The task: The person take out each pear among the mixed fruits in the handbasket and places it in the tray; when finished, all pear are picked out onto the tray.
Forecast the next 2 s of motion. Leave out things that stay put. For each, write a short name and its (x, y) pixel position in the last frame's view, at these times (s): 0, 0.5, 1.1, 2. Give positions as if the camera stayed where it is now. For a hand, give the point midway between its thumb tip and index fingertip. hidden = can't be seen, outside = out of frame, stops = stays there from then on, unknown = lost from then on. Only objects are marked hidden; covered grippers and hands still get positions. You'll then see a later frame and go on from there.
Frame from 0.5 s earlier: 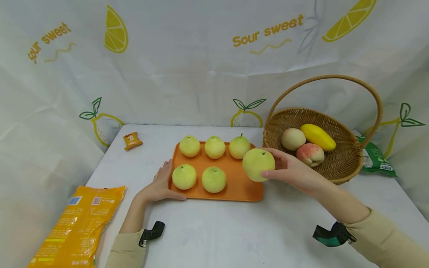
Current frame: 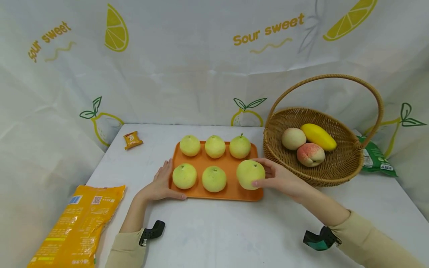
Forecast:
yellow-green pear: (250, 174) (246, 179) (244, 182) (243, 182)
right hand: (257, 173) (252, 177) (250, 179) (249, 180)

